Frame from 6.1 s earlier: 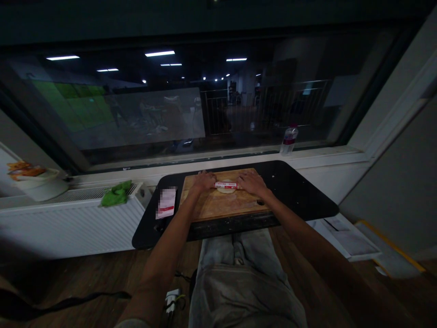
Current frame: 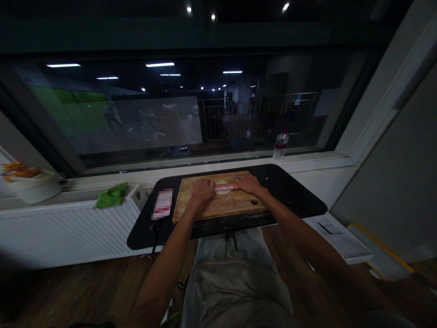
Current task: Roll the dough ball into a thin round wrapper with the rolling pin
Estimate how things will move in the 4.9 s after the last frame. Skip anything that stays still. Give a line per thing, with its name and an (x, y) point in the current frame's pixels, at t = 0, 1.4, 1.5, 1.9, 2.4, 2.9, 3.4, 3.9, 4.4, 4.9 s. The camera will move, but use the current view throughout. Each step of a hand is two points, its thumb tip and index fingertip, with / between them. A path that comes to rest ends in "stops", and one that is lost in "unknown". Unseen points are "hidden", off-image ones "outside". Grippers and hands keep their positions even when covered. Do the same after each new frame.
wooden rolling pin with red and white label: (223, 188) (222, 188) (223, 188) (222, 187) (223, 170) (223, 172) (222, 174) (221, 178) (222, 185) (222, 182)
left hand: (211, 188)/(211, 187) (211, 191)/(211, 186) (211, 189)/(211, 186) (208, 183)/(208, 185) (205, 179)/(204, 176) (226, 196)/(225, 182) (229, 198)/(226, 184) (205, 176)/(207, 175) (209, 181)/(208, 179) (211, 178)/(209, 181)
right hand: (235, 179)/(233, 180) (233, 177)/(231, 178) (233, 177)/(231, 179) (234, 175)/(234, 178) (242, 168)/(244, 177) (241, 168)/(243, 177) (242, 169)/(242, 177) (240, 171)/(241, 177) (236, 176)/(235, 178) (233, 175)/(233, 175)

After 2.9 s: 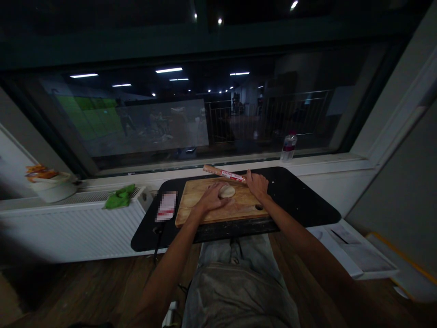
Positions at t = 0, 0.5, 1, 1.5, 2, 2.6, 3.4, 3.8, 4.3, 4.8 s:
wooden rolling pin with red and white label: (227, 174) (227, 176) (225, 180) (227, 187) (227, 185) (227, 187) (228, 192) (229, 194) (228, 192) (227, 190)
left hand: (230, 199)/(229, 185) (233, 201)/(230, 186) (209, 179)/(211, 177) (213, 183)/(212, 181) (215, 180)/(213, 183) (214, 188)/(215, 186) (214, 191)/(213, 191) stops
right hand: (246, 171)/(248, 179) (247, 171)/(247, 179) (245, 174)/(246, 179) (240, 179)/(240, 180) (238, 177)/(238, 177) (240, 182)/(239, 183) (245, 186)/(245, 187) (246, 189)/(246, 186) (241, 184)/(242, 184) (238, 181)/(237, 179)

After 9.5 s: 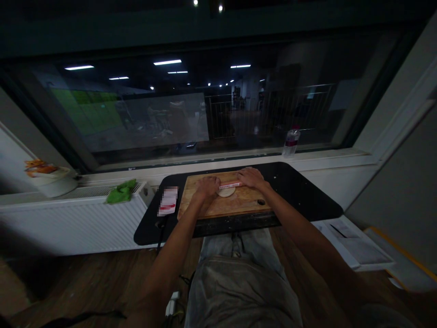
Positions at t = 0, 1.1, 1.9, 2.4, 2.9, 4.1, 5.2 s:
left hand: (216, 188)/(218, 183) (217, 189)/(219, 184) (218, 178)/(216, 183) (212, 176)/(212, 181) (208, 177)/(208, 181) (211, 187)/(208, 188) (209, 191)/(209, 192)
right hand: (236, 175)/(236, 175) (242, 184)/(242, 186) (239, 174)/(242, 178) (246, 170)/(247, 174) (242, 172)/(244, 175) (243, 181)/(245, 184) (243, 188)/(243, 188)

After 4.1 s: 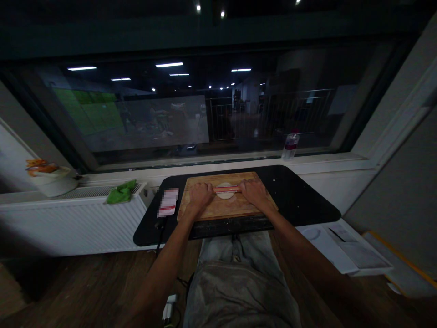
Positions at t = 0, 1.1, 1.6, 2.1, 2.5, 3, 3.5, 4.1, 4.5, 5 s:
left hand: (210, 188)/(208, 189) (209, 193)/(208, 194) (210, 188)/(210, 188) (211, 185)/(210, 177) (210, 185)/(209, 186) (210, 191)/(208, 188) (211, 193)/(210, 193) (211, 191)/(210, 196) (211, 191)/(210, 194) (210, 189)/(210, 190)

